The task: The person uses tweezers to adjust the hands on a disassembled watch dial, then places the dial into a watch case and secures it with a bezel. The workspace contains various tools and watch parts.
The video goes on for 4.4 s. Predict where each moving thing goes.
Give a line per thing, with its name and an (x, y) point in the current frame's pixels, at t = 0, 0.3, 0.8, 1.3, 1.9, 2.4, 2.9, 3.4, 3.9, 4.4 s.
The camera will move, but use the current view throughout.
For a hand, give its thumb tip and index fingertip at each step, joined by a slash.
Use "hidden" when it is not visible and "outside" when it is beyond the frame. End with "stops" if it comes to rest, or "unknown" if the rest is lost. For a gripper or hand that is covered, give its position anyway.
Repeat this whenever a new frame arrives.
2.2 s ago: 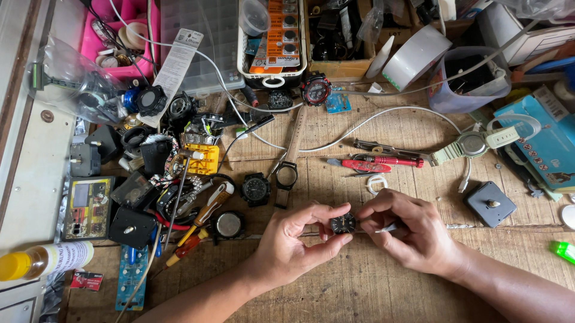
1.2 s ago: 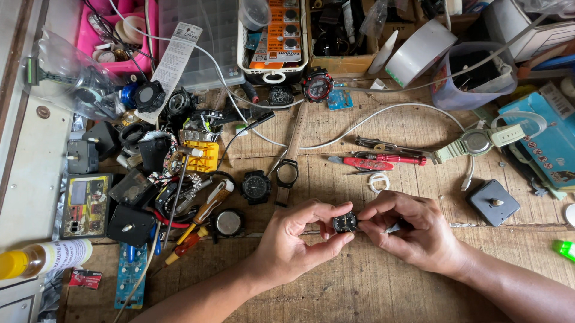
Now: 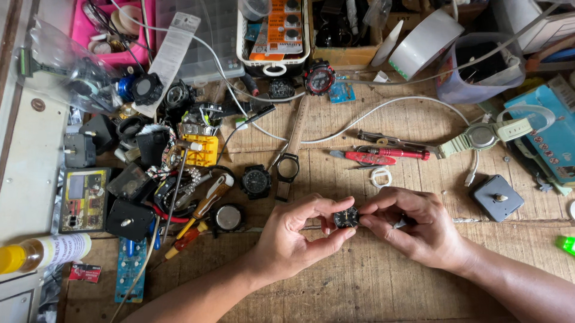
small black watch dial: (346, 217) (345, 216) (345, 217) (345, 219) (312, 185) (309, 198) stops
metal tweezers: (401, 222) (401, 222) (398, 223) (401, 218) (392, 183) (379, 193) hidden hidden hidden (375, 183)
left hand: (350, 239)/(352, 202) (348, 239)/(350, 201) (349, 237)/(352, 203) (347, 241)/(350, 211) (318, 199)/(315, 172) (315, 213)/(308, 188) (312, 214)/(309, 189) (324, 211)/(315, 186) (330, 217)/(317, 198) (333, 204)/(327, 197)
right hand: (367, 224)/(365, 215) (366, 224)/(364, 213) (367, 223)/(366, 214) (366, 227)/(361, 215) (391, 188)/(383, 175) (352, 200)/(345, 190) (351, 199)/(342, 192) (352, 198)/(346, 193) (356, 192)/(350, 187) (371, 185)/(365, 176)

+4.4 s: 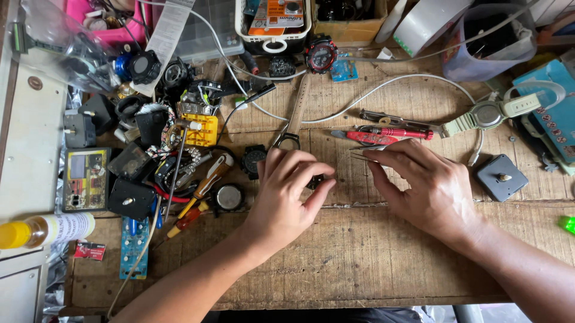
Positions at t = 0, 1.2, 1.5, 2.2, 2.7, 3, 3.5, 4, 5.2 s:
small black watch dial: (315, 180) (315, 180) (315, 180) (315, 178) (328, 181) stops
metal tweezers: (377, 161) (369, 190) (376, 183) (379, 171) (368, 175) (364, 181) (367, 181) (367, 181) (372, 178)
left hand: (334, 182)/(328, 174) (346, 198)/(343, 187) (339, 191)/(330, 167) (322, 193)/(307, 173) (337, 198)/(323, 167) (341, 195)/(334, 174) (342, 197)/(341, 175) (341, 197)/(340, 186) (336, 196)/(338, 177)
right hand: (373, 163)/(367, 153) (365, 199)/(361, 186) (370, 192)/(366, 180) (375, 178)/(378, 171) (362, 181)/(363, 172) (355, 191)/(356, 181) (357, 196)/(354, 185) (356, 194)/(357, 186) (356, 191)/(356, 181)

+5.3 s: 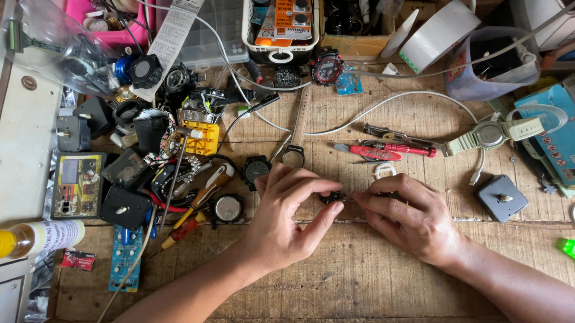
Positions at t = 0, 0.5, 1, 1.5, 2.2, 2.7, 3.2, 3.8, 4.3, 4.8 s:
metal tweezers: (377, 195) (370, 194) (364, 191) (362, 191) (360, 192) (361, 192) (363, 191) (367, 185) (366, 190) (360, 190)
left hand: (340, 209)/(338, 193) (312, 188)/(312, 182) (313, 194)/(313, 186) (312, 194)/(312, 184) (310, 195)/(312, 186) (318, 215)/(314, 201) (319, 217)/(317, 203) (319, 218)/(320, 199) (320, 216)/(320, 200) (317, 204)/(320, 181)
right hand: (361, 208)/(361, 197) (355, 203)/(354, 199) (351, 198)/(344, 195) (350, 195)/(341, 192) (345, 193)/(342, 193) (345, 194)/(344, 195) (348, 196)/(343, 192) (352, 190)/(348, 185) (348, 191)/(342, 190) (350, 192)/(346, 181)

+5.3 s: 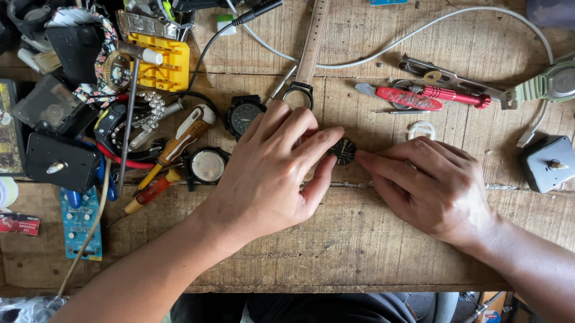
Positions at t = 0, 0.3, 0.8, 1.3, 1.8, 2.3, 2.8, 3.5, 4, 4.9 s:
small black watch dial: (342, 151) (342, 151) (342, 150) (342, 150) (341, 151) (348, 150) (353, 152) (372, 163) (374, 168) (381, 173)
metal tweezers: (397, 161) (395, 161) (397, 163) (391, 169) (389, 169) (393, 165) (397, 160) (412, 164) (423, 175) (433, 170)
left hand: (334, 161)/(339, 131) (336, 163)/(338, 133) (336, 162)/(335, 134) (334, 160)/(334, 136) (333, 161)/(336, 134) (339, 165)/(339, 128) (350, 170)/(348, 135) (370, 183)/(371, 151) (376, 191)/(384, 154) (381, 195)/(391, 159)
right hand: (368, 163)/(360, 158) (367, 162)/(359, 155) (366, 165)/(357, 157) (369, 166)/(354, 157) (378, 169)/(354, 157) (382, 162)/(377, 142) (377, 166)/(386, 145) (386, 175)/(395, 153) (395, 184)/(402, 167) (400, 178)/(402, 165)

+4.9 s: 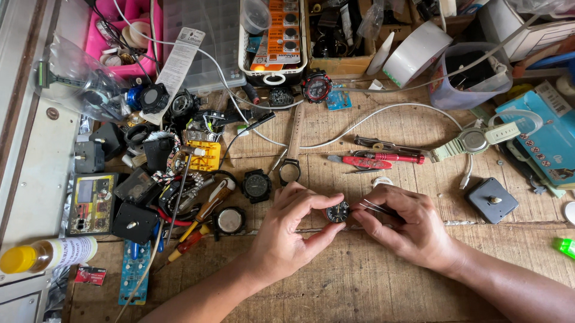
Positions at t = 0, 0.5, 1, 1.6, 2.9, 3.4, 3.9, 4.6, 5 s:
metal tweezers: (380, 209) (380, 209) (381, 211) (373, 220) (380, 217) (379, 217) (377, 221) (380, 216) (380, 215)
right hand: (359, 217)/(360, 208) (357, 221)/(360, 213) (358, 221)/(359, 210) (361, 229)/(361, 211) (360, 225)/(363, 215) stops

